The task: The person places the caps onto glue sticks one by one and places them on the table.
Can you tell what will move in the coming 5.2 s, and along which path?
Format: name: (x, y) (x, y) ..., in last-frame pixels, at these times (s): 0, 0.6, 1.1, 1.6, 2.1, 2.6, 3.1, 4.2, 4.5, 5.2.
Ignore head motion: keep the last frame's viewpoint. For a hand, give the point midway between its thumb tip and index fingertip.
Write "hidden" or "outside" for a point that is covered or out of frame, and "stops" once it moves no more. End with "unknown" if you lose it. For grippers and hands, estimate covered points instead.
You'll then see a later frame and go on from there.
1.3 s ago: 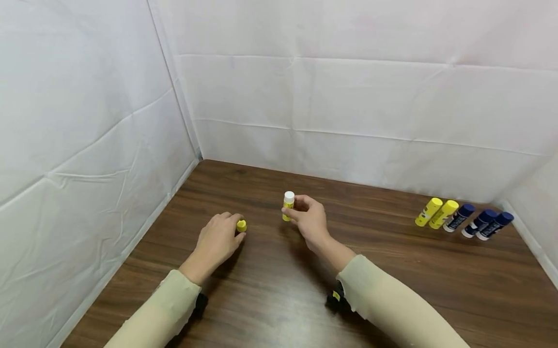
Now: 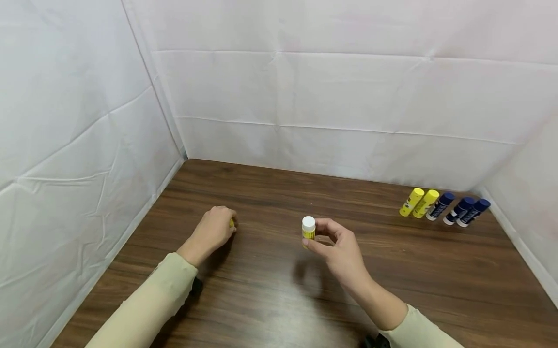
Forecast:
yellow glue stick: (309, 231) (317, 242) (316, 243) (321, 238) (316, 240) (321, 241) (323, 240) (319, 245) (313, 245) (314, 247)
yellow glue stick cap: (232, 223) (232, 223) (233, 219) (245, 217) (257, 224) (267, 228) (272, 230) (281, 238) (287, 241) (288, 244)
left hand: (240, 225) (238, 223) (241, 220) (251, 218) (262, 224) (271, 227) (276, 229) (285, 237) (290, 239) (292, 242)
right hand: (305, 231) (313, 240) (313, 241) (317, 235) (313, 240) (316, 240) (322, 240) (320, 242) (313, 243) (314, 245)

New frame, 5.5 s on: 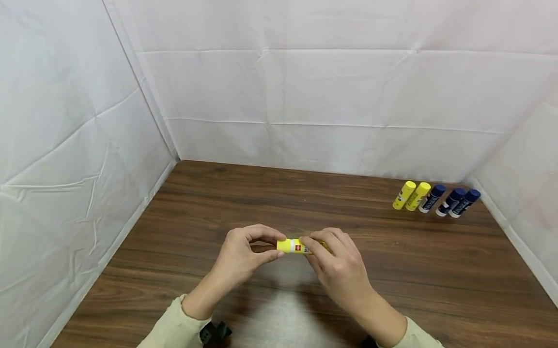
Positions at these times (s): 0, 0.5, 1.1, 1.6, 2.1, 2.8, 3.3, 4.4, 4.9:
yellow glue stick: (304, 246) (303, 248) (303, 248) (301, 248) (305, 244) (300, 255) (300, 257) (329, 242) (360, 216)
yellow glue stick cap: (283, 246) (285, 247) (285, 248) (284, 248) (289, 245) (287, 250) (288, 253) (332, 230) (368, 207)
left hand: (286, 243) (288, 244) (289, 246) (288, 245) (293, 244) (292, 248) (291, 249) (273, 228) (262, 222)
right hand: (304, 244) (303, 244) (301, 244) (299, 244) (305, 241) (289, 248) (287, 250) (328, 231) (363, 208)

